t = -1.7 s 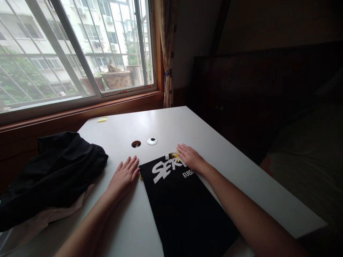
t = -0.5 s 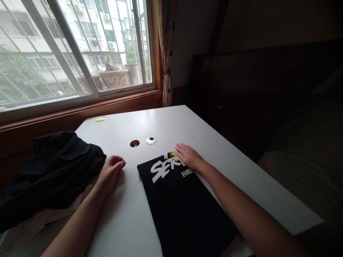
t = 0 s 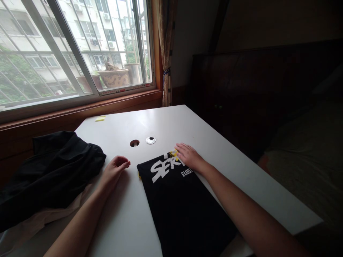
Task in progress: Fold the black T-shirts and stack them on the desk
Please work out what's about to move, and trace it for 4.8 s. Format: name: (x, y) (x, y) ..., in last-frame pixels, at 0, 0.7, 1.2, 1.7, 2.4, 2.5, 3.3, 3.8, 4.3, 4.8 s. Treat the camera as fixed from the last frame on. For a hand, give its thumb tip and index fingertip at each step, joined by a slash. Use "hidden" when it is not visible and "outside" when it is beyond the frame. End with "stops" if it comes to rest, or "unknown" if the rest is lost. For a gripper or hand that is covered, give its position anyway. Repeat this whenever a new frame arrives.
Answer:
folded black T-shirt with white and yellow print: (180, 198) (179, 197) (180, 195) (181, 192) (183, 186) (184, 187) (184, 187) (214, 170) (219, 167) (226, 169)
left hand: (131, 162)/(128, 162) (142, 170)/(142, 164) (155, 192)/(166, 180) (149, 183)/(155, 169) (143, 177)/(148, 162) (143, 177)/(148, 162) (142, 176)/(147, 164) (141, 176)/(148, 167) stops
right hand: (177, 153)/(174, 147) (177, 153)/(175, 149) (180, 160)/(178, 153) (183, 156)/(180, 150) (164, 175)/(159, 159) unknown

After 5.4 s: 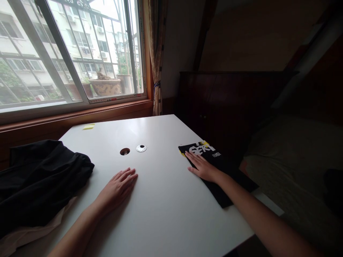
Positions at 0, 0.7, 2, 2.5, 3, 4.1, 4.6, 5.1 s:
folded black T-shirt with white and yellow print: (214, 171) (214, 170) (210, 165) stops
black Nike T-shirt: (41, 184) (41, 184) (41, 184) (41, 184) (29, 186) (145, 194) (147, 187) (152, 197)
left hand: (131, 184)/(138, 175) (131, 184)/(138, 175) (131, 184)/(138, 175) (117, 174)/(123, 164) (78, 171)/(78, 169) (128, 181)/(130, 168) (117, 177)/(121, 168) (131, 186)/(133, 169)
right hand: (189, 168)/(185, 154) (189, 163)/(185, 154) (184, 161)/(184, 152) (185, 159)/(184, 152) unknown

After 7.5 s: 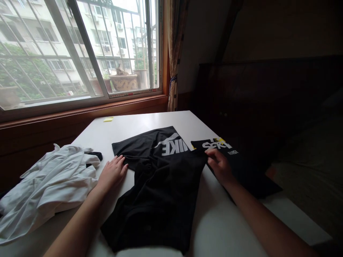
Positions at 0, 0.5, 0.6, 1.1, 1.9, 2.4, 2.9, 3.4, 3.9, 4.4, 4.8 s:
black Nike T-shirt: (158, 184) (170, 186) (170, 186) (168, 188) (168, 200) (166, 211) (159, 204) (151, 197) (164, 201) (169, 201) (170, 201)
left hand: (127, 166)/(126, 158) (134, 167)/(137, 157) (136, 168)/(140, 159) (151, 187)/(157, 184) (151, 189)/(162, 180) (157, 204)/(171, 189) (141, 176)/(143, 166) (128, 172)/(125, 177) (146, 187)/(146, 190) (142, 179)/(140, 170) (136, 179)/(139, 168)
right hand: (208, 158)/(206, 157) (202, 156)/(200, 155) (199, 158)/(197, 155) (192, 169)/(187, 157) (185, 186)/(175, 175) (180, 195)/(169, 185) (199, 159)/(192, 157) (189, 177)/(182, 166) (192, 168)/(186, 165) (216, 153)/(215, 150) (212, 153)/(214, 144)

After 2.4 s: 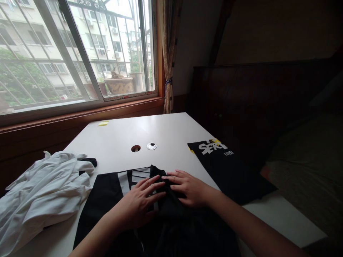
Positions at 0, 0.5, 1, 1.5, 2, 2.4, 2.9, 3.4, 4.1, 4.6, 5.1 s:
black Nike T-shirt: (163, 218) (156, 210) (148, 203) (161, 207) (167, 206) (168, 207) (170, 208) (170, 208) (167, 209) (166, 209) (162, 208)
left hand: (154, 211)/(168, 194) (137, 182)/(139, 171) (123, 178)/(121, 184) (142, 193)/(142, 197) (138, 185)/(137, 175) (132, 185)/(135, 174) (123, 172)/(123, 168) (144, 202)/(144, 197) (90, 163)/(90, 164) (142, 181)/(141, 168) (134, 177)/(136, 164)
right hand: (178, 200)/(166, 190) (195, 162)/(189, 160) (186, 180)/(179, 170) (189, 171)/(182, 168) (212, 154)/(210, 152) (208, 155)/(210, 146) (217, 153)/(219, 145) (219, 154)/(221, 146) (219, 155)/(220, 149) (218, 155)/(220, 150) (208, 156)/(205, 151)

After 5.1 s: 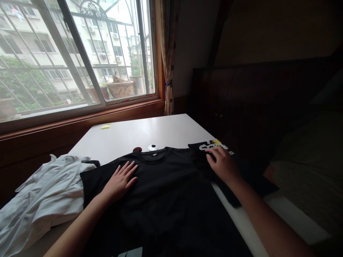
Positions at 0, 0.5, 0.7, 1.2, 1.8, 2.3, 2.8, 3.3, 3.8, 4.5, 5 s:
black Nike T-shirt: (163, 208) (164, 213) (164, 216) (160, 214) (160, 204) (160, 203) (162, 205) (162, 204) (162, 205) (162, 205) (161, 201)
left hand: (137, 178)/(138, 166) (142, 198)/(145, 181) (143, 203)/(144, 184) (144, 165)/(139, 156) (141, 160)/(137, 151) (135, 157)/(131, 149) (148, 168)/(145, 158) (135, 166)/(130, 157) (135, 166)/(129, 158) (135, 166)/(129, 158) (134, 161)/(129, 153)
right hand: (209, 157)/(205, 152) (179, 193)/(172, 176) (181, 198)/(174, 180) (165, 164)/(167, 153) (166, 155)/(168, 146) (167, 153)/(169, 144) (168, 154)/(169, 145) (171, 153)/(167, 147) (169, 155)/(169, 148) (169, 157)/(166, 150) (167, 153)/(166, 146)

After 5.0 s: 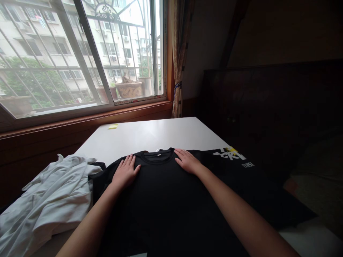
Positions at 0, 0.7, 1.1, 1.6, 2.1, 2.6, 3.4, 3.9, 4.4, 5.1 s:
black Nike T-shirt: (168, 214) (163, 202) (163, 200) (165, 201) (165, 201) (165, 193) (166, 199) (166, 204) (167, 208) (165, 210)
right hand: (175, 159)/(174, 151) (172, 150)/(171, 143) (172, 148)/(172, 141) (177, 166)/(176, 156) (176, 165)/(175, 154) (174, 158)/(173, 149) unknown

